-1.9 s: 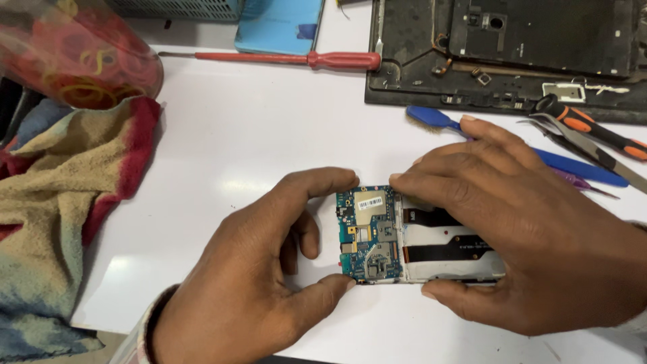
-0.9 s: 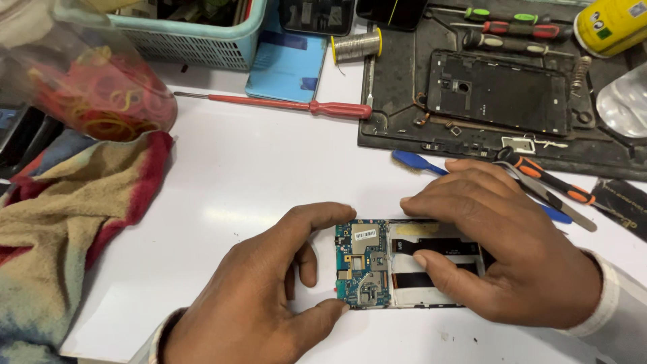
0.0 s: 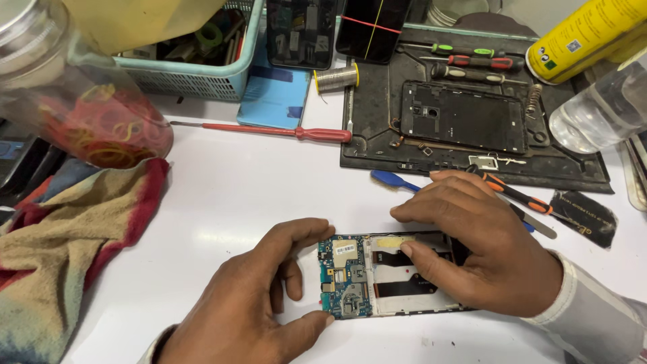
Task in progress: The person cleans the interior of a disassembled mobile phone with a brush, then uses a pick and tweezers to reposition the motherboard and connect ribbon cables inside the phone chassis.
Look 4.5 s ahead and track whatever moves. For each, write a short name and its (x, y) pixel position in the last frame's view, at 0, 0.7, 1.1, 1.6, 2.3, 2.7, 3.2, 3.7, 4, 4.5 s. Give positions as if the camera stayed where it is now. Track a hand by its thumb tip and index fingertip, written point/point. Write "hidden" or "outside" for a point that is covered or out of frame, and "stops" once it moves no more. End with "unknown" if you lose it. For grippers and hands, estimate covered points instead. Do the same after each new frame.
curved metal tweezers: (521, 214) (521, 214) (521, 214) (523, 209) (526, 203) (515, 199) (558, 284) outside outside outside
left hand: (318, 328)/(324, 232) (318, 326)/(324, 231) (318, 323)/(325, 222) (323, 329)/(322, 222) (318, 332)/(318, 226) (323, 330)/(319, 219) (331, 337)/(324, 221) (326, 336)/(315, 224) stops
right hand: (409, 252)/(400, 217) (404, 255)/(396, 226) (402, 254)/(396, 228) (456, 193)/(452, 168) (526, 212)/(529, 195) (516, 210)/(527, 193) (563, 292)/(555, 272) outside/(489, 361) outside/(477, 349) outside/(468, 354)

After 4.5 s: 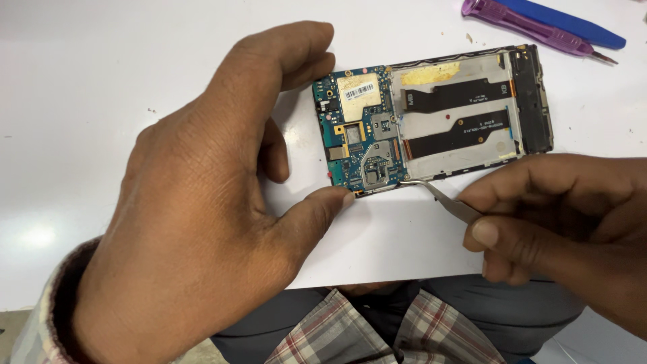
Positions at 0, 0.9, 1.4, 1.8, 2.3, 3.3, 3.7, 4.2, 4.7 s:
blue phone motherboard: (358, 130) (358, 129) (358, 132) (361, 133) (357, 123) (352, 121) (352, 123) (348, 113) (348, 114)
curved metal tweezers: (481, 220) (480, 223) (489, 221) (484, 207) (479, 204) (478, 212) (469, 218) (500, 192) (472, 220)
left hand: (343, 204)/(316, 36) (340, 202)/(302, 27) (339, 175)/(319, 67) (350, 165)/(319, 76) (352, 131)/(352, 71) (337, 118)/(343, 83) (341, 122)/(349, 88) (334, 110)/(341, 85) (323, 110)/(325, 76)
right hand: (491, 227)/(480, 208) (495, 221)/(483, 208) (496, 227)/(488, 207) (481, 211)/(469, 204) (469, 201)/(456, 199) (462, 223)/(450, 212) (456, 222)/(451, 201) (485, 203)/(475, 186) (471, 224)/(457, 213)

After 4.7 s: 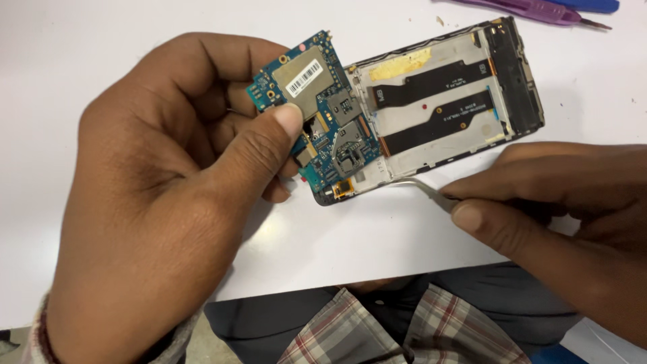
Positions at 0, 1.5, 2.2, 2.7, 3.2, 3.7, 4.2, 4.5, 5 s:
blue phone motherboard: (319, 112) (332, 105) (341, 129) (341, 131) (339, 131) (340, 131) (343, 132) (344, 137) (343, 138)
curved metal tweezers: (475, 209) (466, 197) (465, 198) (470, 198) (494, 188) (457, 255) (441, 252) stops
left hand: (290, 111)/(293, 75) (298, 92)/(310, 53) (330, 148)/(304, 103) (314, 214)/(320, 82) (313, 202)/(305, 49) (324, 201)/(298, 46) (324, 203)/(302, 41) (336, 208)/(314, 49) (343, 206)/(314, 54)
right hand: (473, 214)/(459, 203) (458, 200)/(444, 195) (450, 205)/(445, 190) (456, 208)/(451, 190) (475, 194)/(458, 167) (445, 268)/(408, 196) (434, 279)/(409, 204) (429, 264)/(400, 188) (432, 265)/(400, 189)

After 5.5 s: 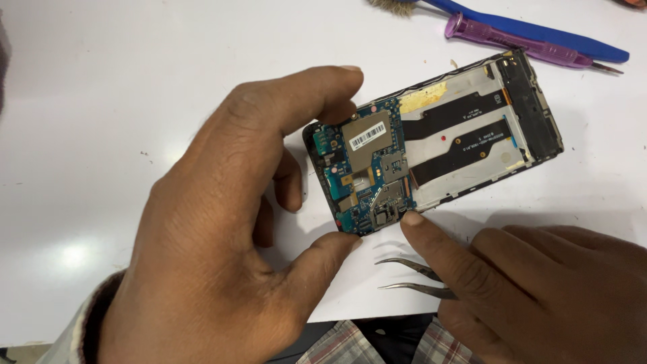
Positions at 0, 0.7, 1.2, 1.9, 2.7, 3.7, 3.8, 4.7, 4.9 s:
blue phone motherboard: (364, 168) (363, 170) (361, 170) (355, 176) (348, 174) stops
curved metal tweezers: (460, 289) (455, 295) (449, 289) (431, 300) (425, 299) stops
left hand: (359, 243)/(349, 89) (355, 248)/(344, 89) (352, 253)/(337, 89) (348, 260)/(321, 102) (341, 256)/(309, 101) (339, 251)/(301, 103) stops
right hand: (447, 303)/(419, 222) (440, 304)/(418, 233) (432, 306)/(420, 232) (426, 311)/(404, 239) (414, 308)/(394, 235) (413, 314)/(394, 234) stops

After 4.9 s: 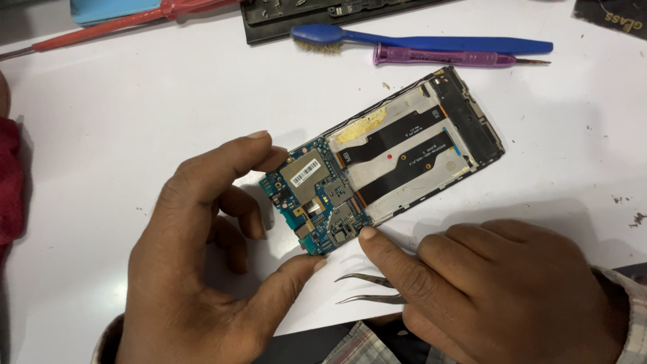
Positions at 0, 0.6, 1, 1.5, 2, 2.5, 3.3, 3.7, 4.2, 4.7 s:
open phone chassis with black ribbon cables: (383, 162) (384, 162) (384, 161) (386, 161) (390, 158) stops
curved metal tweezers: (419, 296) (419, 296) (419, 297) (420, 297) (427, 296) (426, 294) (429, 294) stops
left hand: (323, 265)/(261, 146) (324, 263)/(260, 145) (327, 264)/(261, 146) (322, 261)/(254, 140) (310, 259)/(226, 129) (308, 260)/(225, 130) (315, 265)/(243, 129) (317, 260)/(246, 128) (328, 264)/(257, 131) (332, 265)/(265, 135)
right hand: (409, 314)/(379, 236) (414, 308)/(383, 236) (416, 309)/(381, 237) (417, 308)/(382, 238) (421, 317)/(388, 240) (419, 311)/(390, 239) (424, 322)/(393, 239) stops

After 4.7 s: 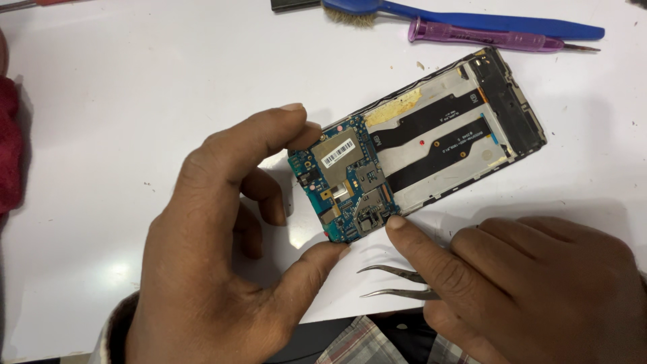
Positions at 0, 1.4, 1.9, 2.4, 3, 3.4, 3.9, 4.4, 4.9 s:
curved metal tweezers: (444, 289) (488, 198) (470, 216) (451, 215) (451, 207) (452, 226) (444, 201) (447, 181) (441, 205)
left hand: (348, 256)/(287, 114) (349, 246)/(298, 108) (339, 252)/(294, 112) (347, 241)/(301, 112) (349, 238)/(310, 110) (353, 241)/(314, 108) (347, 238)/(324, 103) (345, 237)/(323, 102) (349, 237)/(319, 105)
right hand: (433, 318)/(411, 234) (466, 218)/(430, 162) (437, 240)/(422, 193) (409, 238)/(414, 196) (414, 227)/(413, 196) (417, 230)/(406, 210) (410, 226)/(421, 199) (429, 200)/(424, 178) (426, 221)/(415, 199)

